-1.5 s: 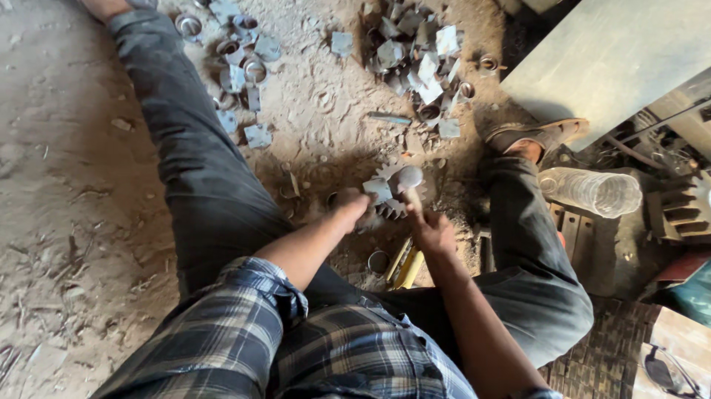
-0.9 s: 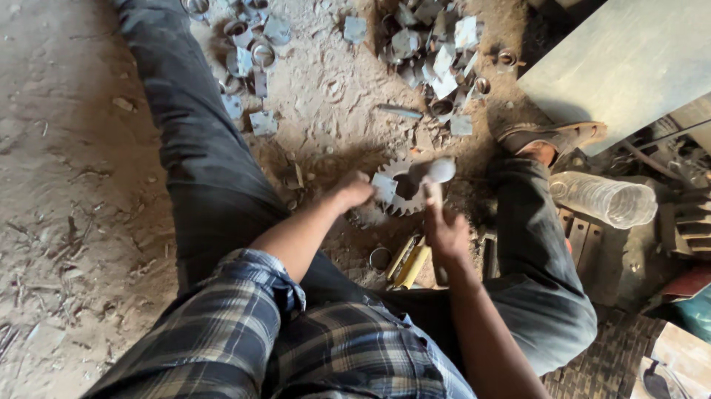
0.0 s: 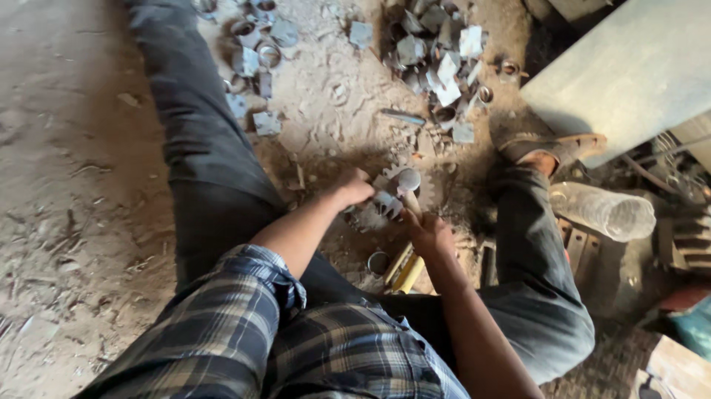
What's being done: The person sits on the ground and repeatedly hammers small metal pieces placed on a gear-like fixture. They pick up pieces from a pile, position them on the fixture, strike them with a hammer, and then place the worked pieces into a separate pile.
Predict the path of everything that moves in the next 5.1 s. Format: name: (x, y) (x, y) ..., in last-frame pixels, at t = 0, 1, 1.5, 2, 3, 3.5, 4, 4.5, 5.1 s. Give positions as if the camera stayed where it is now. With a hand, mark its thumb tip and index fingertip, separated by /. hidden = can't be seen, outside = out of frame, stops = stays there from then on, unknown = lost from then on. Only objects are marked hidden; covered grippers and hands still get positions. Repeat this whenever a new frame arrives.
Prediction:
wooden-handled hammer: (416, 211) (416, 199) (411, 206) (413, 201) (412, 202) (410, 208) (427, 201) (410, 201) (418, 209)
metal ring piece with square plate and bolt: (386, 201) (382, 185) (382, 191) (384, 187) (381, 191) (383, 198) (383, 193) (373, 186) (434, 119)
left hand: (371, 191)/(371, 189) (376, 190)/(373, 187) (378, 191)/(374, 187) (376, 189)/(375, 185) (370, 188)/(370, 182) (372, 192)/(376, 188) (376, 192)/(370, 180) (364, 182)/(363, 174) (417, 127)/(426, 100)
right hand: (405, 209)/(412, 226) (411, 204)/(417, 215) (407, 207)/(412, 222) (407, 200)/(417, 213) (404, 201)/(412, 218) (402, 205)/(406, 228) (421, 195)/(415, 212) (407, 202)/(406, 219) (410, 208)/(412, 218)

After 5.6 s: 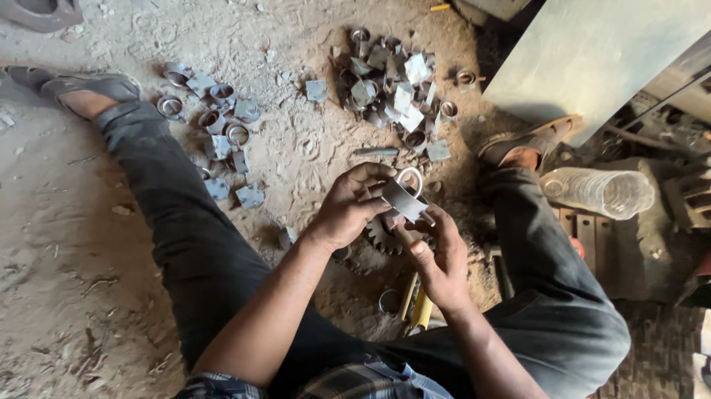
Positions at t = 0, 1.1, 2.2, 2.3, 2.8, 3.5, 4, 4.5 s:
metal ring piece with square plate and bolt: (405, 196) (408, 209) (412, 214) (413, 217) (417, 221) (420, 225) (430, 226) (425, 219)
left hand: (390, 204)/(391, 174) (391, 203)/(399, 163) (394, 205)/(400, 197) (399, 209)/(403, 200) (412, 212)/(421, 204) (423, 228)/(429, 224) (425, 233)/(430, 229) (411, 219)/(412, 213)
right hand: (413, 242)/(426, 205) (428, 226)/(429, 221) (441, 216)/(429, 214) (438, 215)/(424, 213) (430, 216)/(418, 214) (426, 218)/(419, 215) (446, 215)/(433, 214) (455, 217)/(443, 224)

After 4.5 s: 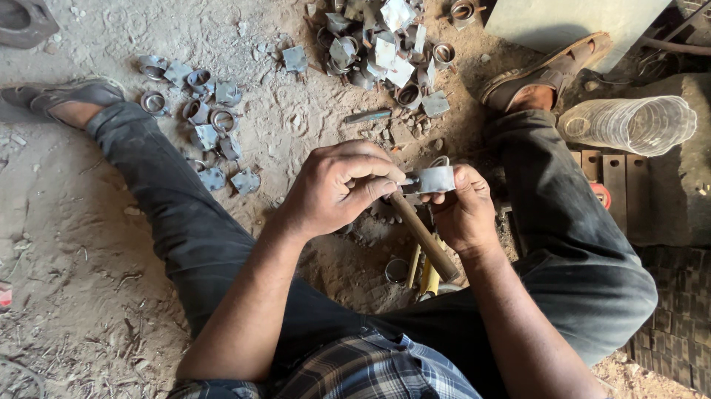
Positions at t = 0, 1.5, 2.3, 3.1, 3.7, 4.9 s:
metal ring piece with square plate and bolt: (434, 177) (414, 174) (403, 172) (368, 182) (428, 111) (428, 111)
metal ring piece with square plate: (229, 147) (229, 147) (229, 147) (229, 147) (229, 147) (250, 144)
left hand: (396, 184)/(397, 177) (373, 160)/(372, 158) (363, 160)/(364, 152) (369, 163)/(367, 160) (319, 114)/(319, 123) (270, 154)/(257, 152)
right hand: (464, 172)/(452, 181) (444, 172)/(440, 194) (431, 179)/(426, 186) (449, 163)/(431, 170) (441, 178)/(431, 182) (452, 137)/(464, 127)

